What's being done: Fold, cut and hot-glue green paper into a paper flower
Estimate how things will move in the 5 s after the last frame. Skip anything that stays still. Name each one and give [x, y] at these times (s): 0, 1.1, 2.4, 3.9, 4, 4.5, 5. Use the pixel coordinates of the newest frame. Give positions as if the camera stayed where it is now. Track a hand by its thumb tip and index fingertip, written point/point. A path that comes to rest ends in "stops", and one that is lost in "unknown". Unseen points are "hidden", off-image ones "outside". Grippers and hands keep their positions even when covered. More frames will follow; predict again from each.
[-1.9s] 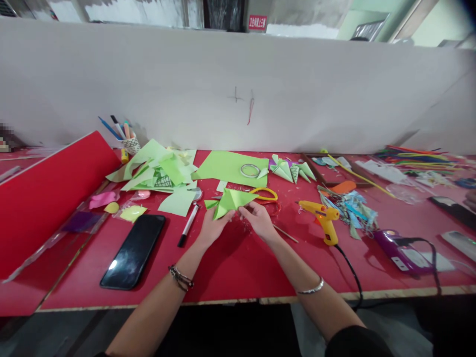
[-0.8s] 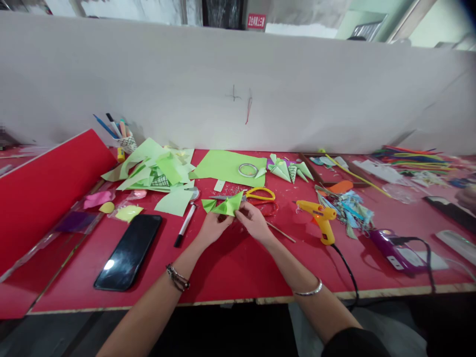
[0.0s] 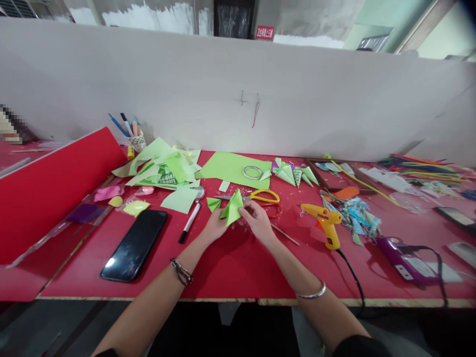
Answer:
right hand: [240, 209]/[242, 211] [245, 208]/[250, 213] [244, 211]/[244, 216] [243, 211]/[248, 217] [243, 211]/[249, 216] [245, 209]/[247, 202] [242, 211]/[244, 219]

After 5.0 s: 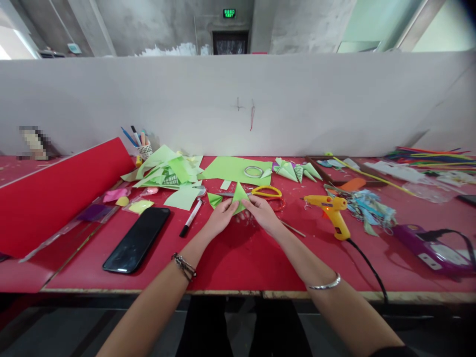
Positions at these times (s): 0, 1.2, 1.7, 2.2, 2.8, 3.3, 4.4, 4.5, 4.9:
folded green paper triangle: [239, 197] [236, 199] [242, 210] [247, 214] [237, 200] [232, 201] [243, 203] stops
left hand: [240, 201]/[243, 206] [238, 201]/[236, 208] [245, 211]/[243, 215] [247, 214]/[240, 220] [235, 198]/[233, 205] [226, 195]/[227, 202] [235, 199]/[239, 195] [236, 199]/[237, 197] [237, 201]/[233, 204]
right hand: [241, 200]/[244, 210] [241, 199]/[247, 219] [242, 201]/[246, 215] [248, 193]/[253, 208] [247, 195]/[248, 199] [236, 213]/[231, 202] [242, 201]/[242, 204] stops

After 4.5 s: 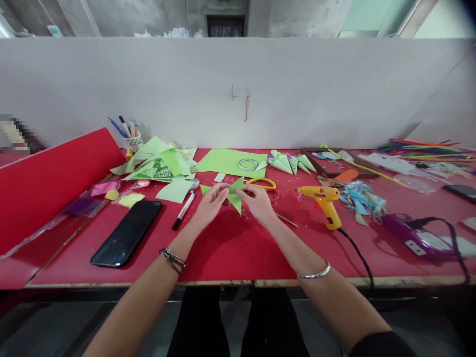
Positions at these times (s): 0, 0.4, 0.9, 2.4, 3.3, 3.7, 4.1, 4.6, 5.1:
left hand: [229, 191]/[231, 189] [230, 193]/[226, 196] [231, 194]/[231, 197] [229, 192]/[230, 204] [238, 201]/[237, 212] [237, 200]/[231, 211] [237, 201]/[231, 209] [230, 192]/[228, 203] [229, 190]/[223, 193]
right hand: [237, 191]/[236, 195] [235, 193]/[236, 195] [236, 193]/[238, 190] [233, 195]/[233, 196] [234, 194]/[239, 188] [235, 191]/[237, 200] [234, 191]/[239, 206] [231, 196]/[236, 211] [234, 192]/[236, 204]

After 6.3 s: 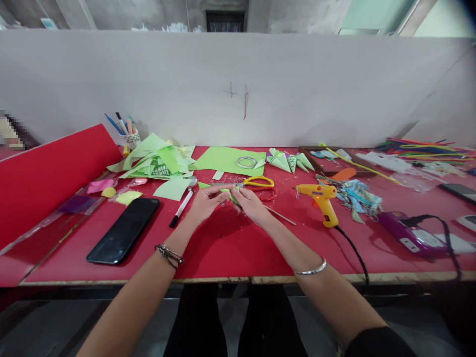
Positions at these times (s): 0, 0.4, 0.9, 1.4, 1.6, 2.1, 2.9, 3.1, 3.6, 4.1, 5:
folded green paper triangle: [230, 195] [231, 195] [231, 196] [232, 195] [229, 190] [226, 188] [227, 205] [226, 205] [226, 205] [225, 206] [229, 196]
left hand: [230, 194]/[233, 188] [228, 192]/[232, 188] [228, 190]/[222, 207] [227, 189]/[222, 208] [223, 185]/[218, 204] [219, 182]/[217, 202] [230, 199]/[229, 203] [231, 195]/[235, 201] [228, 191]/[233, 206] [228, 191]/[233, 208] [235, 199]/[223, 215]
right hand: [231, 189]/[231, 201] [232, 189]/[231, 203] [232, 188]/[234, 201] [233, 185]/[236, 200] [234, 186]/[240, 205] [232, 188]/[240, 207] [232, 190]/[239, 202] [230, 190]/[233, 202] [229, 191]/[232, 204] [228, 192]/[229, 205] [234, 188]/[241, 208]

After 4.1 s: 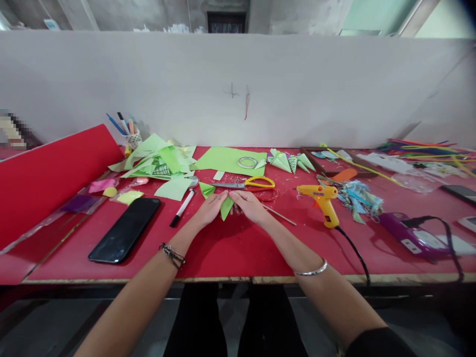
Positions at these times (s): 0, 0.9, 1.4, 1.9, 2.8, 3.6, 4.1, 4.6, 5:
folded green paper triangle: [226, 206] [230, 196] [227, 207] [224, 208] [225, 204] [230, 200] [230, 201] [231, 201] [229, 197]
left hand: [229, 191]/[233, 208] [236, 199]/[224, 215] [232, 192]/[236, 211] [232, 193]/[235, 211] [229, 192]/[227, 205] [229, 188]/[223, 199] [229, 190]/[219, 204] [229, 193]/[234, 190] [226, 189]/[232, 188]
right hand: [229, 192]/[230, 205] [235, 188]/[242, 208] [230, 193]/[236, 214] [230, 193]/[236, 216] [231, 190]/[235, 210] stops

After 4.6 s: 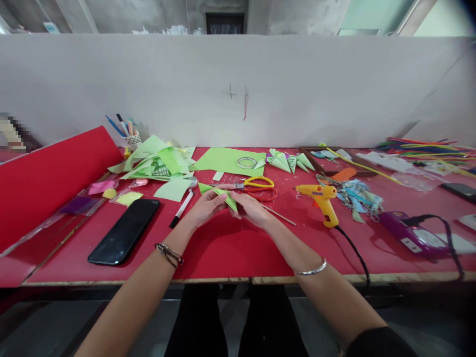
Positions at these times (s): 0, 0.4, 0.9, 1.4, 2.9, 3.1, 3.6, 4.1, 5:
folded green paper triangle: [230, 201] [228, 197] [224, 203] [232, 185] [226, 193] [231, 188] [234, 187] [236, 189] [234, 184]
folded green paper triangle: [204, 187] [204, 187] [204, 187] [204, 187] [204, 187] [204, 187] [208, 189] [213, 189] [220, 195]
left hand: [228, 194]/[233, 190] [225, 190]/[231, 189] [226, 190]/[231, 195] [233, 197]/[231, 206] [219, 184]/[212, 196] [205, 177]/[208, 184] [211, 194]/[201, 174] [211, 187]/[209, 186] [224, 195]/[223, 191]
right hand: [229, 191]/[234, 211] [228, 194]/[236, 211] [224, 205]/[236, 221] [230, 190]/[234, 206] [231, 189]/[235, 204] [237, 186]/[240, 196] [241, 188]/[245, 178] [241, 188]/[244, 183] [237, 191]/[242, 190]

